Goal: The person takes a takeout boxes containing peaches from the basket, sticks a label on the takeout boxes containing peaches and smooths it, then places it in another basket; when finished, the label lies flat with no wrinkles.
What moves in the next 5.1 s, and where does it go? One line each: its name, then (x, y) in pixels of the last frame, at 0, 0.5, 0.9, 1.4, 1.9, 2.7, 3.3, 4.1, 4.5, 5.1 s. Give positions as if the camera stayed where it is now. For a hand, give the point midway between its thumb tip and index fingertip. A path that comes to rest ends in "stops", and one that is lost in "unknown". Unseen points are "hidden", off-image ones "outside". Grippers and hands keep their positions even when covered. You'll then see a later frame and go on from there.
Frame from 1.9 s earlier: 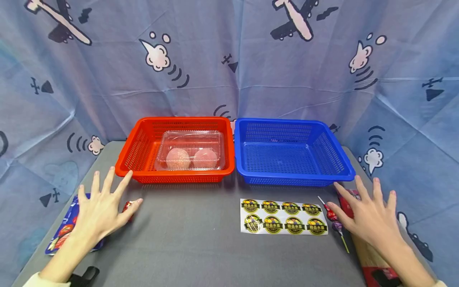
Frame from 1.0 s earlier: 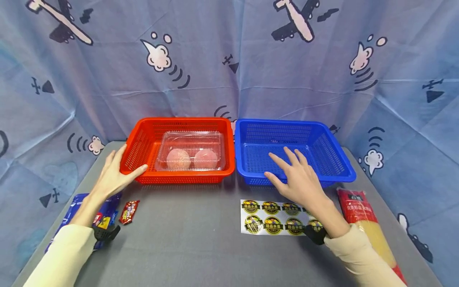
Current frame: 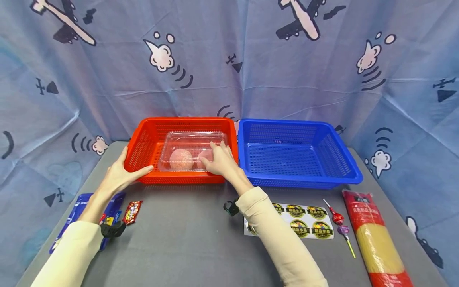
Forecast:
clear plastic takeout box with two peaches: (194, 152) (183, 153) (184, 153) (183, 148) (181, 147) (194, 141) (197, 182) (198, 218) (196, 222) (196, 221)
right hand: (215, 150) (213, 150) (215, 156) (212, 150) (214, 145) (236, 142) (251, 183) (247, 217) (242, 223) (240, 224)

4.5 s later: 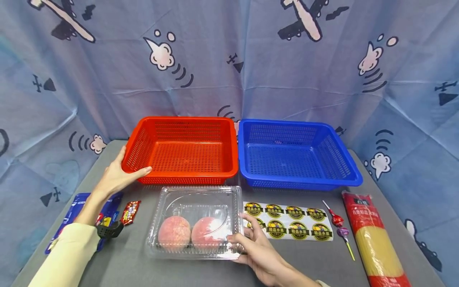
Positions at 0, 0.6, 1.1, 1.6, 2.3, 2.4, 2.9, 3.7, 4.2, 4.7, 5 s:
round yellow and black label sticker: (255, 228) (255, 228) (255, 228) (255, 228) (255, 228) (255, 228) (256, 227) (256, 227) (254, 220) (249, 204) (226, 207)
left hand: (144, 155) (145, 155) (140, 155) (148, 175) (180, 215) stops
right hand: (242, 224) (240, 226) (246, 219) (260, 213) (262, 224) (262, 225) (263, 227) (264, 229) (264, 221) (260, 207) (238, 208)

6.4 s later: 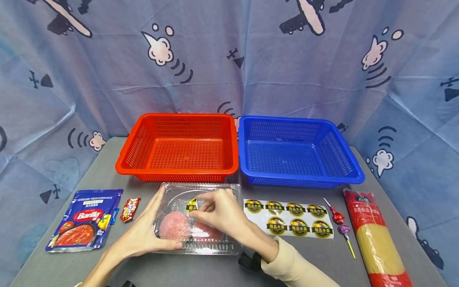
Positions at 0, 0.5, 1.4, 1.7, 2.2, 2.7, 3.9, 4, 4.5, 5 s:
right hand: (200, 207) (202, 207) (195, 210) (194, 210) (196, 209) (199, 208) (207, 209) (208, 210) (212, 211) (216, 211)

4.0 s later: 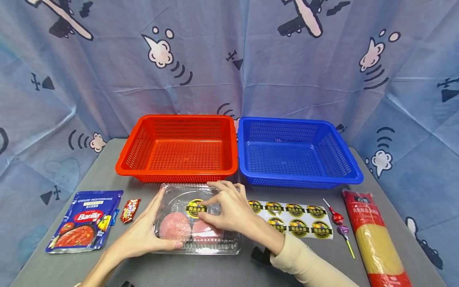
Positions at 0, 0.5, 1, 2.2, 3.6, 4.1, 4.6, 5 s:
clear plastic takeout box with two peaches: (196, 220) (196, 220) (196, 220) (196, 220) (197, 221) (214, 209) (250, 150) (269, 137)
round yellow and black label sticker: (196, 209) (196, 209) (196, 209) (196, 209) (196, 210) (210, 195) (249, 138) (271, 126)
left hand: (182, 211) (182, 212) (182, 212) (181, 211) (171, 211) (181, 196) (222, 144) (248, 131)
right hand: (208, 210) (212, 211) (215, 211) (256, 186) (356, 166) stops

